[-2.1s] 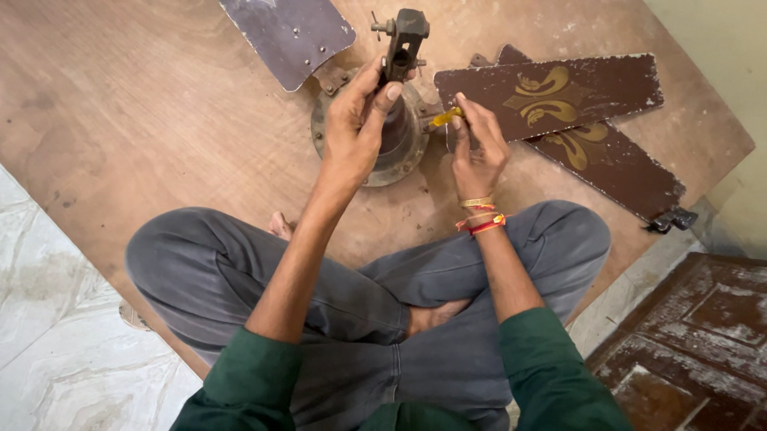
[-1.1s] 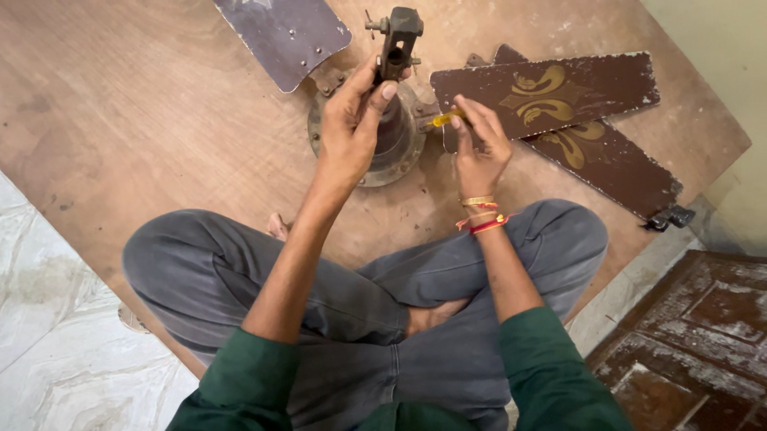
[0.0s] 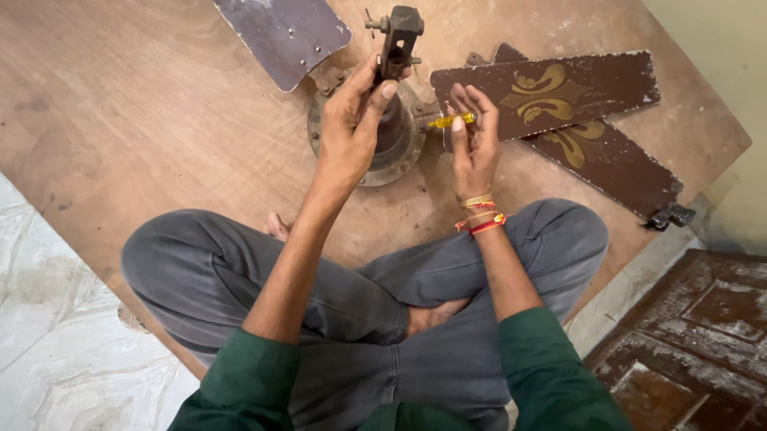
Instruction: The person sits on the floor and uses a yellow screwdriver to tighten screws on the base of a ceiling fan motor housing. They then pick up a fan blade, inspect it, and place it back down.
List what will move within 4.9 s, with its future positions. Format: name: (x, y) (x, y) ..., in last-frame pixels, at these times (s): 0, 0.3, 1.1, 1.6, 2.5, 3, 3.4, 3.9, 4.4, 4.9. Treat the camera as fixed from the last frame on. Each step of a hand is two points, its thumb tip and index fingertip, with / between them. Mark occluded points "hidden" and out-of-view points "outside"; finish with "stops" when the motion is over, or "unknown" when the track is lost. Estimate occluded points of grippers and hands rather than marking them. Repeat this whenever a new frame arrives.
yellow screwdriver: (446, 122) (439, 120) (446, 117) (451, 114) (459, 108) (445, 102) (444, 102) (445, 102) (424, 193) (437, 213)
right hand: (457, 118)/(470, 89) (443, 120)/(446, 96) (452, 116)/(460, 90) (442, 139)/(426, 108) (473, 109)/(484, 85) (454, 101)/(465, 79) (450, 103)/(453, 80) (451, 103)/(457, 79) (417, 181)/(432, 166) (428, 131)/(438, 128)

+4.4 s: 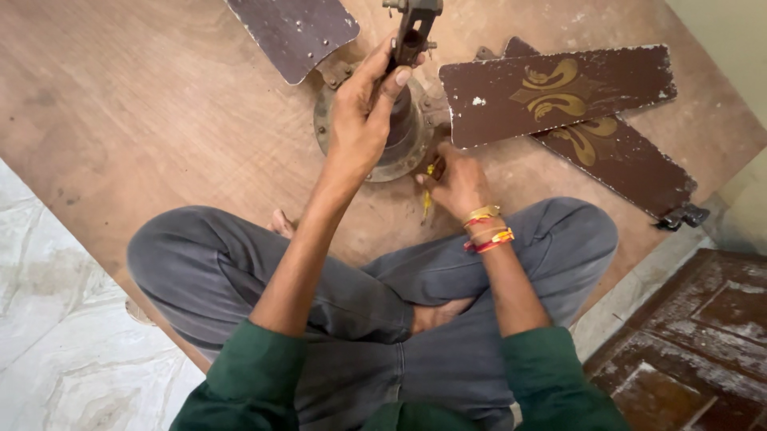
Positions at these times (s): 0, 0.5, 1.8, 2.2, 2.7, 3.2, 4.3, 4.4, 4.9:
yellow screwdriver: (428, 192) (441, 210) stops
right hand: (421, 179)/(436, 163) (433, 128)/(442, 125) (426, 126)/(432, 115) (431, 129)/(431, 108) (431, 127)/(431, 115) (417, 193)/(418, 186) (445, 113)/(447, 103) (428, 109)/(435, 101) (425, 107)/(423, 98)

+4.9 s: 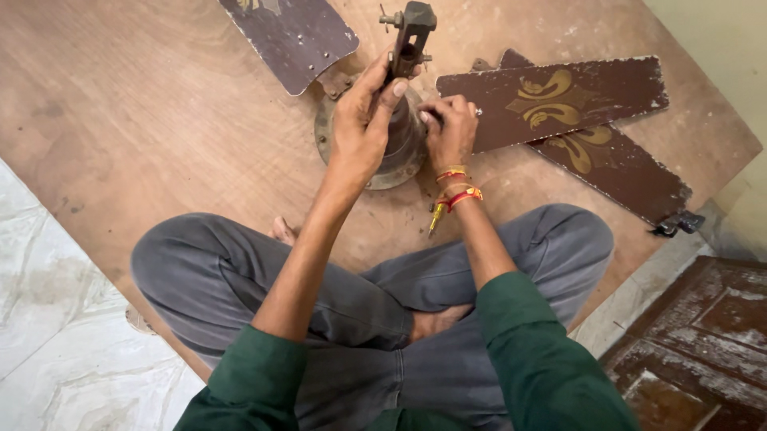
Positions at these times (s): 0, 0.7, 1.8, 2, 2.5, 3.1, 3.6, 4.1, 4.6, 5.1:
brown fan blade with gold motif and white spot: (551, 102) (551, 102) (551, 102) (551, 102) (551, 102) (554, 101) (623, 77) (612, 111) stops
left hand: (401, 87)/(399, 50) (399, 85)/(395, 48) (397, 83)/(395, 47) (396, 81)/(395, 44) (398, 82)/(396, 49) (398, 81)/(402, 54) (388, 83)/(386, 46) (376, 75)/(383, 54) stops
right hand: (423, 114)/(422, 105) (427, 119)/(424, 104) (432, 108)/(426, 97) (423, 172)/(428, 164) (445, 172)/(461, 174) (505, 140)/(490, 99) (579, 112)/(578, 60) (542, 126)/(537, 111) (441, 170)/(435, 159) (419, 145)/(419, 148)

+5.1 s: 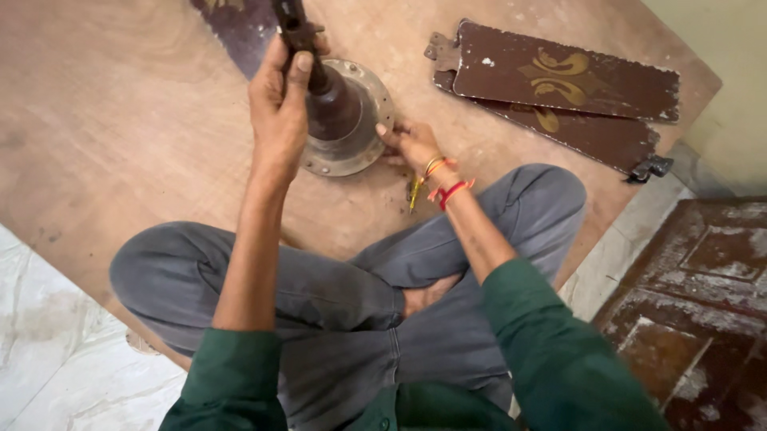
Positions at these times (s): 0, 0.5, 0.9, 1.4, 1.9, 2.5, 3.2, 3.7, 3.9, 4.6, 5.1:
ceiling fan motor housing with downrod: (331, 103) (327, 105) (328, 105) (335, 104) (330, 115) (328, 116) (325, 117) (327, 118) stops
left hand: (306, 52)/(315, 31) (299, 46)/(316, 28) (297, 57)/(314, 42) (312, 59)/(334, 44) (322, 63)/(332, 44) (320, 62)/(318, 26) (320, 59)/(312, 18) (323, 66)/(321, 31) (323, 66)/(319, 32) (328, 67)/(323, 30) (327, 68)/(325, 35)
right hand: (379, 127)/(381, 132) (417, 155)/(414, 151) (395, 139)/(386, 141) (385, 136)/(374, 146) (415, 140)/(415, 132) (399, 181)/(393, 177) (405, 200)/(399, 195) (407, 202)/(402, 196) (388, 184)/(388, 180) (373, 163)/(375, 164) (370, 166)/(373, 165)

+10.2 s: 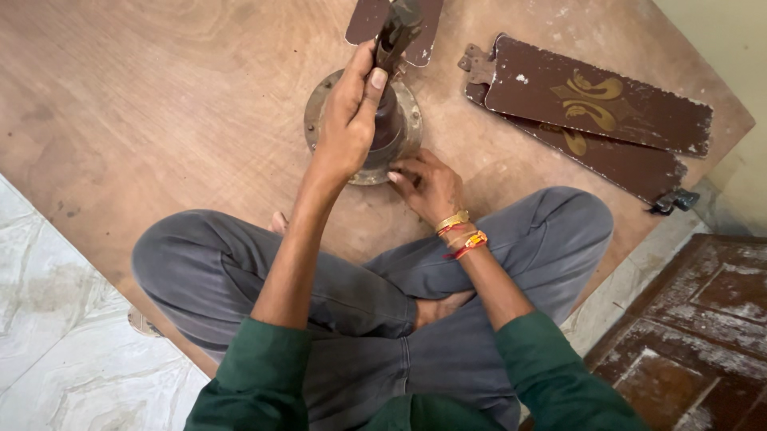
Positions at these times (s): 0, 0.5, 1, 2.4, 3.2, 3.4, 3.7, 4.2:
left hand: (382, 71)/(383, 35) (380, 73)/(381, 37) (380, 74)/(381, 35) (379, 74)/(382, 37) (378, 74)/(373, 32) (377, 75)/(370, 37) (372, 81)/(371, 46) (374, 61)/(371, 19)
right hand: (391, 176)/(396, 165) (386, 175)/(408, 169) (387, 173)/(405, 165) (386, 171)/(404, 165) (441, 172)/(442, 162) (427, 189)/(420, 184) (412, 181)/(411, 178) (418, 199)/(417, 189)

